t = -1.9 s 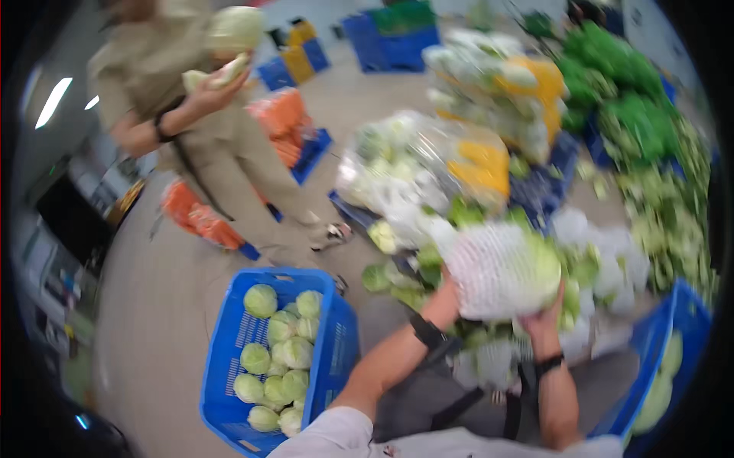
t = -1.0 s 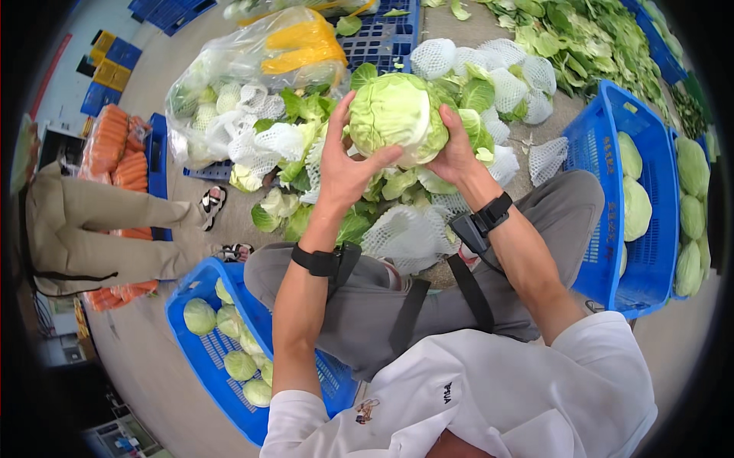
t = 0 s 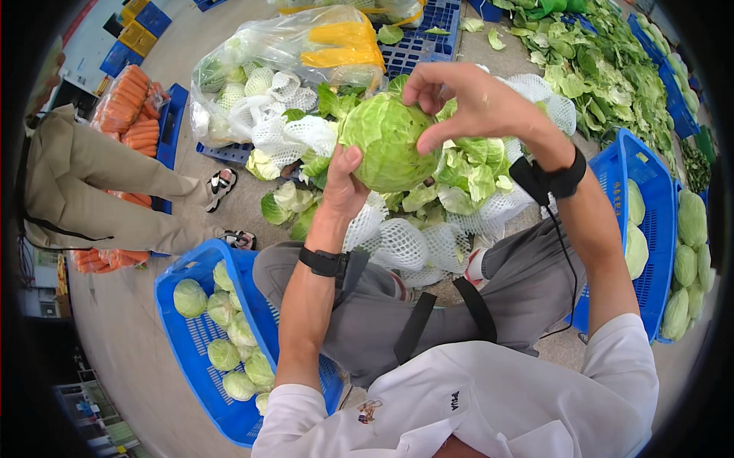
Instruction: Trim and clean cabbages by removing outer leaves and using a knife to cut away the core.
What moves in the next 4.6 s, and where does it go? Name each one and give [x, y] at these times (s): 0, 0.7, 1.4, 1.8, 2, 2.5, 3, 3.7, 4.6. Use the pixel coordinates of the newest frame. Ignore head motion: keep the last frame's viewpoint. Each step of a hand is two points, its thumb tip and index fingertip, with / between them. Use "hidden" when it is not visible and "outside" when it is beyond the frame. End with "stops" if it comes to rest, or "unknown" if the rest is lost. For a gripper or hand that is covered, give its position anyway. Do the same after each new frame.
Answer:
large green cabbage: [389, 142] [398, 153] [346, 120] [351, 129] [351, 128] [353, 127] [352, 119] [375, 134] [437, 142]
left hand: [357, 146]/[375, 119] [349, 148]/[382, 126] [289, 130]/[340, 101] [322, 127]/[340, 108] [326, 124]/[344, 107] [328, 120]/[348, 103] [291, 129]/[346, 102] [349, 145]/[348, 112] [448, 196]/[414, 106]
right hand: [423, 144]/[407, 98] [431, 131]/[438, 121] [434, 148]/[433, 143] [369, 142]/[341, 103] [370, 145]/[349, 125] [380, 139]/[369, 117] [445, 88]/[455, 95] [425, 82]/[400, 77] [463, 140]/[444, 94]

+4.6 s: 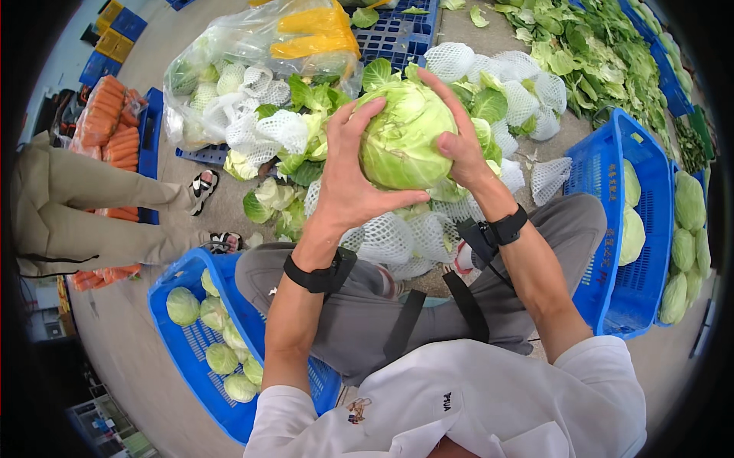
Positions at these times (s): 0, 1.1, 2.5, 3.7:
large green cabbage: [407, 136] [379, 131] [399, 158] [443, 153]
left hand: [423, 194]/[378, 99] [422, 194]/[318, 104] [414, 176]/[409, 135] [404, 159]/[407, 120]
right hand: [436, 134]/[414, 80] [394, 180]/[375, 124] [427, 112]/[396, 106] [473, 117]/[437, 108]

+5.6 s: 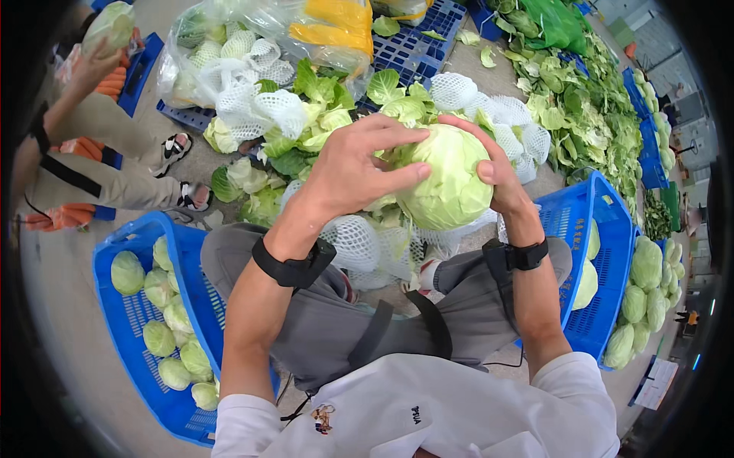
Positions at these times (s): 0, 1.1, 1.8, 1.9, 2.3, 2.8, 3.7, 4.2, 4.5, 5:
large green cabbage: [443, 176] [446, 169] [452, 170] [454, 171] [474, 175] [476, 177] [474, 183] [459, 164] [457, 166] [474, 161]
left hand: [414, 168]/[424, 134] [404, 162]/[413, 127] [387, 148]/[399, 122] [398, 145]/[402, 127] [404, 148]/[396, 143] [442, 216]/[457, 135] [451, 218]/[439, 179] [427, 167]/[405, 137] [414, 169]/[402, 141] [394, 152]/[382, 135]
right hand: [477, 165]/[442, 119] [500, 151]/[444, 114] [512, 153]/[448, 118] [513, 152]/[449, 118] [526, 161]/[455, 118] [538, 144]/[461, 116] [506, 158]/[450, 137] [522, 145]/[466, 113] [522, 154]/[464, 108] [483, 147]/[430, 132]

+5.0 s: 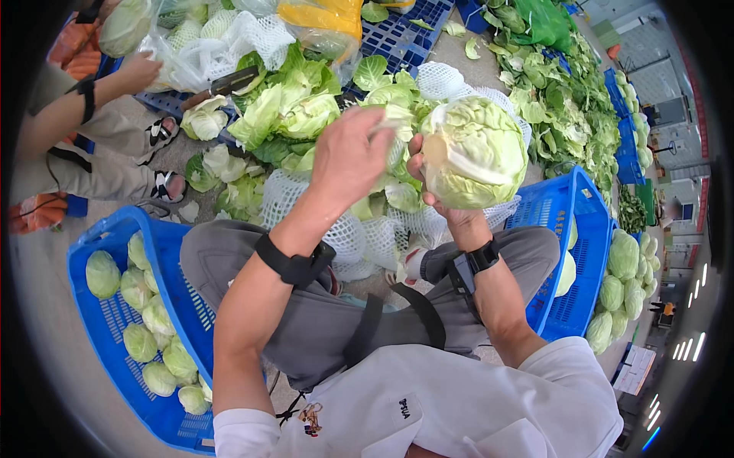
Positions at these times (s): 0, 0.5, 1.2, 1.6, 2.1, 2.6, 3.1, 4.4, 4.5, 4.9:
large green cabbage: [474, 152] [443, 113] [395, 106] [392, 105] [383, 110] [233, 198] [222, 199] [320, 125] [320, 125] [314, 126]
dark slotted knife with wooden handle: hidden hidden hidden hidden hidden [358, 137] [362, 135] [373, 92] [353, 99] [379, 92]
left hand: [394, 139]/[380, 122] [457, 186]/[386, 96] [407, 163]/[358, 57] [399, 132]/[355, 53] [317, 100]/[363, 81] [172, 218]/[219, 165] [166, 221]/[202, 178] [272, 115]/[311, 95] [277, 119]/[305, 98] [274, 126]/[296, 101]
right hand: [484, 139]/[430, 121] [512, 124]/[453, 90] [435, 126]/[420, 58] [402, 145]/[421, 61] [438, 106]/[400, 81] [368, 105]/[365, 99] [365, 158]/[373, 145] [411, 141]/[401, 101] [404, 145]/[391, 108] [406, 138]/[400, 106]

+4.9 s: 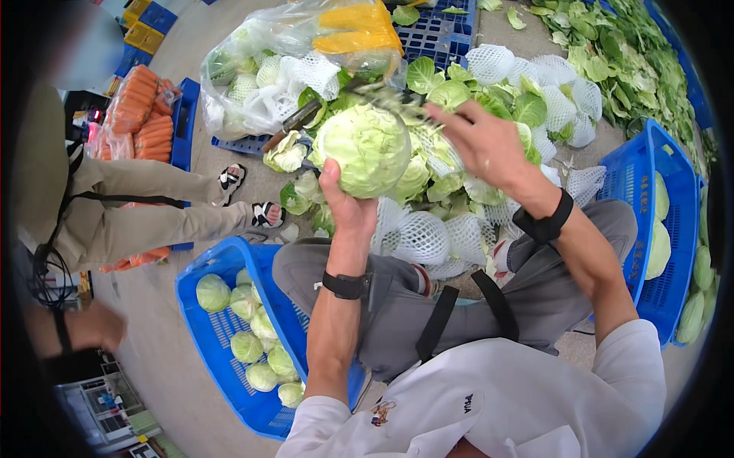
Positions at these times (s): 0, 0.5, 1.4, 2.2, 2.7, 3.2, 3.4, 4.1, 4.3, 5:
large green cabbage: [362, 150] [368, 156] [371, 155] [376, 159] [379, 157] [383, 157] [383, 159] [388, 157] [389, 157] [345, 164]
dark slotted knife with wooden handle: [407, 105] [426, 93] [406, 112] [383, 150] [419, 106] [397, 136] [421, 102] [437, 99] [426, 112] [427, 124]
left hand: [324, 160]/[345, 131] [331, 164]/[349, 134] [328, 161]/[353, 133] [335, 151]/[370, 135] [342, 149]/[374, 137] [339, 152]/[377, 139] [343, 152]/[381, 139] [347, 150]/[383, 140] [349, 149]/[384, 139] [283, 188]/[324, 140]
right hand: [445, 140]/[426, 114] [462, 124]/[442, 99] [462, 146]/[442, 121] [450, 162]/[425, 139] [464, 148]/[441, 123] [462, 149]/[439, 131] [476, 140]/[457, 118] [480, 131]/[458, 105] [477, 140]/[455, 122] [452, 150]/[440, 132]

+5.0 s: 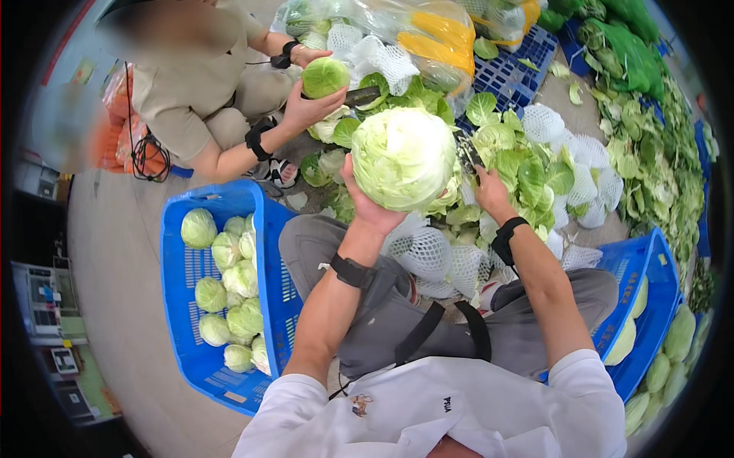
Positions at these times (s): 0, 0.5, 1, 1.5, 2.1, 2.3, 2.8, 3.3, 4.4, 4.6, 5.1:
large green cabbage: [403, 158] [391, 149] [402, 125] [179, 269] [233, 232] [231, 220] [231, 220] hidden hidden hidden hidden
clear and yellow plastic bag of cabbages: [378, 44] [378, 44] [378, 44] [378, 44] [378, 44] [378, 44] [378, 44] [402, 36] [407, 33] stops
left hand: [343, 154]/[393, 128] [392, 182]/[336, 126] [372, 200]/[312, 112] [174, 288]/[179, 245] [233, 226]/[219, 230] [196, 231]/[186, 230] [428, 101]/[422, 88] [407, 79]/[404, 71] [439, 68]/[431, 64] [446, 82]/[434, 81] [415, 60]/[422, 65]
right hand: [481, 185]/[477, 165] [406, 168]/[417, 106] [429, 117]/[362, 132] [371, 96]/[361, 130] [488, 101]/[479, 106] [559, 99]/[552, 100] [476, 73]/[477, 74] [455, 93]/[465, 81] [454, 106]/[455, 109] [451, 103]/[451, 105] [455, 93]/[461, 80]

